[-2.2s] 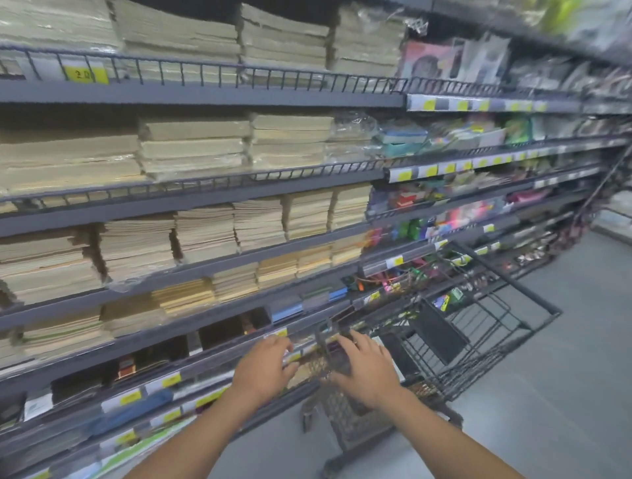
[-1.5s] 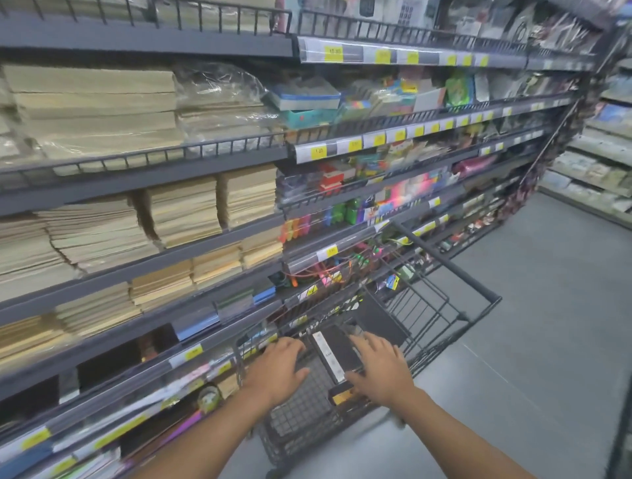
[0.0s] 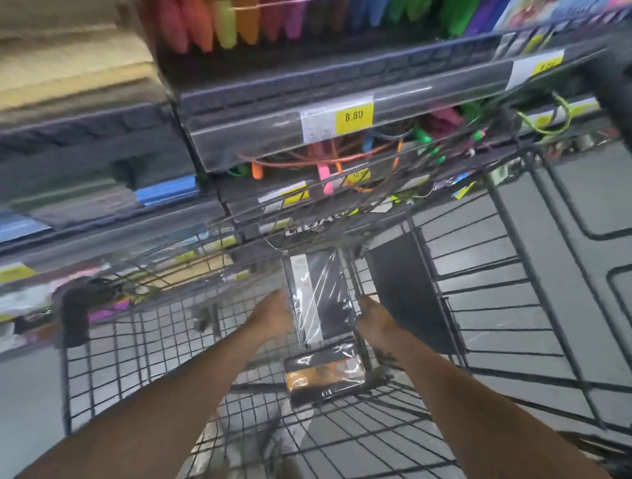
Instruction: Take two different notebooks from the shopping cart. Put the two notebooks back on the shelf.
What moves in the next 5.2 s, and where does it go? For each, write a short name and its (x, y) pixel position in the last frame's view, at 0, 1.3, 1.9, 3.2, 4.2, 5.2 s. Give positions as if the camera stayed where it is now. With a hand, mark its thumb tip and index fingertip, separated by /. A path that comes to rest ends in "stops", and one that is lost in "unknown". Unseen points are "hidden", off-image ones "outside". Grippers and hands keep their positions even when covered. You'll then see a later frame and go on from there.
large black notebook with white band: (319, 296) (295, 311) (259, 321) (175, 325) hidden hidden
small brown notebook with orange band: (324, 370) (324, 370) (326, 378) (363, 299) hidden hidden
left hand: (284, 314)/(285, 302) (274, 316)/(271, 294) (238, 324)/(236, 308) (94, 350)/(88, 301) unknown
right hand: (363, 318)/(357, 302) (339, 338)/(333, 318) (329, 369)/(323, 355) (392, 317)/(386, 295) unknown

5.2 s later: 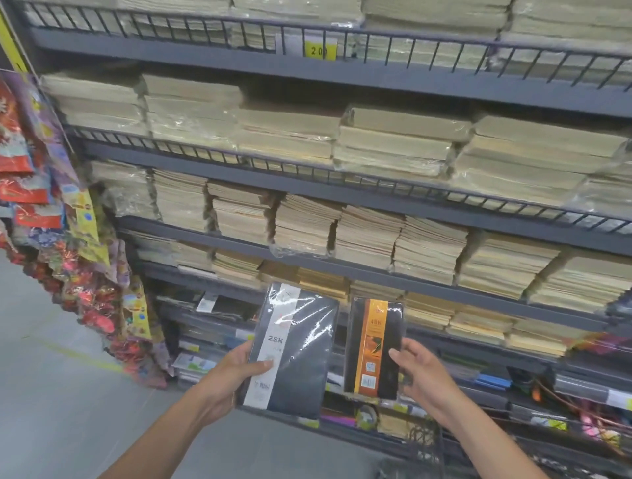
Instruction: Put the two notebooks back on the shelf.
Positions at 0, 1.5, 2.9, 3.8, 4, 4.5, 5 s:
large black notebook with white band: (291, 351) (292, 387) (316, 352) (321, 333) stops
small brown notebook with orange band: (375, 349) (359, 376) (366, 370) (368, 369) (368, 369) (373, 364) (371, 362)
left hand: (277, 366)/(279, 344) (278, 385)/(287, 374) (309, 359)/(314, 358) (316, 345)/(318, 338) (316, 342)/(320, 334) (341, 372)/(347, 366) (353, 375)/(355, 378)
right hand: (390, 350)/(384, 343) (367, 383)/(366, 372) (372, 375)/(368, 369) (374, 375)/(369, 369) (374, 375)/(369, 369) (377, 369)/(374, 365) (373, 369)/(387, 354)

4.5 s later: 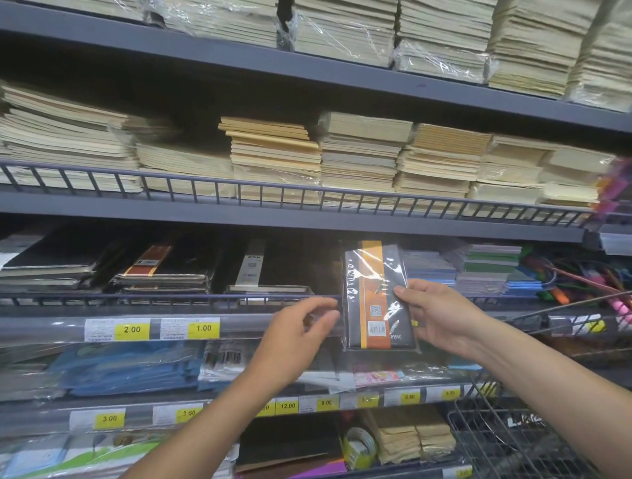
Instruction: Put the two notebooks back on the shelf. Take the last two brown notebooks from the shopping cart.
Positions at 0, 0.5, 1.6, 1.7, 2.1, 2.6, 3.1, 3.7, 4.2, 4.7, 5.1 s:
small brown notebook with orange band: (377, 296) (374, 292) (358, 275) (357, 275) (356, 276) (365, 284) (365, 284) (365, 284) (365, 284) hidden hidden
left hand: (335, 311)/(340, 303) (354, 318)/(359, 323) (287, 338)/(286, 293) (286, 338)/(285, 291) (283, 342)/(285, 294) (284, 307)/(280, 247) (447, 169)/(394, 109) outside outside outside outside
right hand: (392, 290)/(382, 295) (387, 291)/(393, 275) (390, 294)/(368, 284) (387, 292)/(368, 284) (379, 301)/(368, 289) (406, 294)/(398, 270) outside outside outside outside outside

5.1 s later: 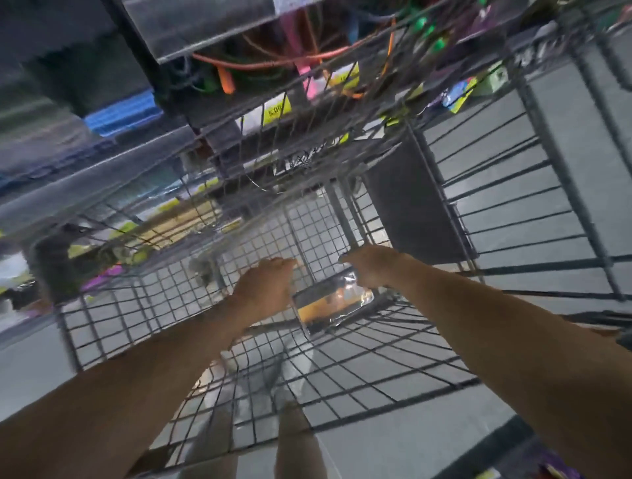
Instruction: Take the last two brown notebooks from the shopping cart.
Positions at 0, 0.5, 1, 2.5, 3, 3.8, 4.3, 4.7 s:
small brown notebook with orange band: (333, 299) (336, 304) (302, 226) (249, 235) (153, 192) hidden hidden hidden
small brown notebook with orange band: hidden hidden (327, 301) (335, 260) (379, 185) hidden hidden hidden
left hand: (285, 287)/(294, 256) (280, 272)/(286, 265) (264, 228)/(277, 233) (232, 244)/(234, 229) (96, 206)/(96, 148) unknown
right hand: (361, 277)/(341, 262) (348, 290)/(340, 287) (322, 238)/(321, 234) (353, 259)/(345, 256) (414, 177)/(385, 168) unknown

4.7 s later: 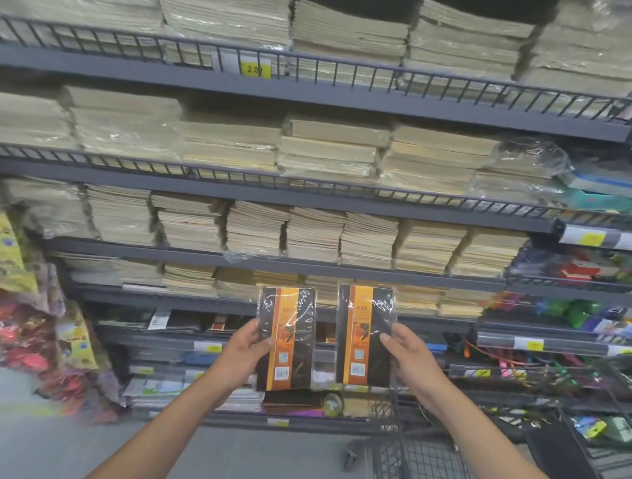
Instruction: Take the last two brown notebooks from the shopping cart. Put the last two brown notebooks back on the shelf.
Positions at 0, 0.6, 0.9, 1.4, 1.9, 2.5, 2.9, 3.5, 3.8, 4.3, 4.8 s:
small brown notebook with orange band: (286, 338) (295, 345) (294, 358) (298, 367) (295, 371) (292, 369) (292, 371) (297, 370) (297, 370) (301, 369) (313, 366)
small brown notebook with orange band: (365, 336) (354, 347) (342, 363) (339, 370) (338, 369) (328, 352) (328, 345) (328, 335) (328, 334) (327, 334) (330, 348)
left hand: (273, 336)/(281, 324) (286, 344)/(290, 333) (286, 359)/(290, 348) (290, 366)/(295, 358) (287, 368)/(291, 358) (284, 365)/(289, 358) (285, 367)/(290, 360) (287, 367)/(295, 363) (288, 367)/(295, 362) (291, 369)/(300, 363) (303, 363)/(313, 356)
right hand: (379, 332)/(377, 322) (366, 346)/(364, 333) (351, 361)/(351, 350) (352, 366)/(345, 361) (350, 370)/(346, 356) (327, 365)/(331, 347) (332, 355)/(331, 346) (339, 345)/(328, 337) (335, 345)/(331, 335) (332, 352)/(333, 335) (319, 389)/(317, 372)

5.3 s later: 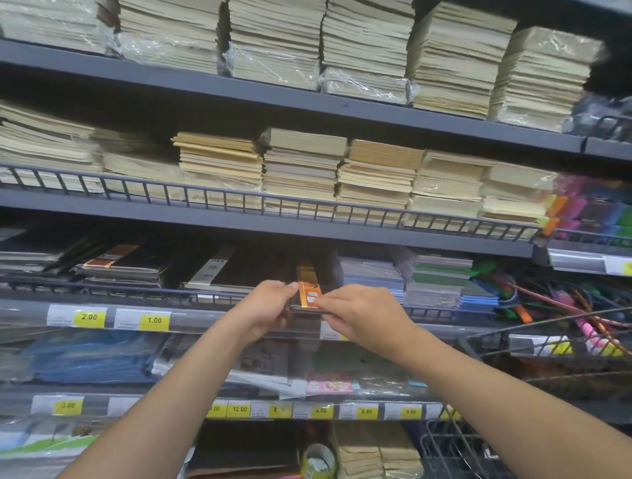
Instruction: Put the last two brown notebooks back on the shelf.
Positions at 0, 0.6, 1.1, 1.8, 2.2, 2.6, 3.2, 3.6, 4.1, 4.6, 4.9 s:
small brown notebook with orange band: (312, 286) (311, 278) stops
left hand: (295, 285)/(302, 297) (274, 308)/(278, 288) (275, 307)/(280, 285) (289, 297)/(286, 269) (290, 299)/(287, 281) (287, 298)/(285, 275) (286, 295)/(284, 282) (286, 294)/(282, 285) (295, 293)/(288, 283) (294, 289)/(283, 276) (294, 289)/(283, 277)
right hand: (325, 315)/(319, 307) (326, 295)/(321, 296) (330, 288)/(327, 272) (321, 306)/(338, 285) (309, 300)/(328, 296) (319, 297)/(328, 294) (325, 299)/(328, 289) (319, 299)/(325, 305) (326, 291)/(337, 290) (330, 291)/(334, 283) (331, 292)/(334, 285)

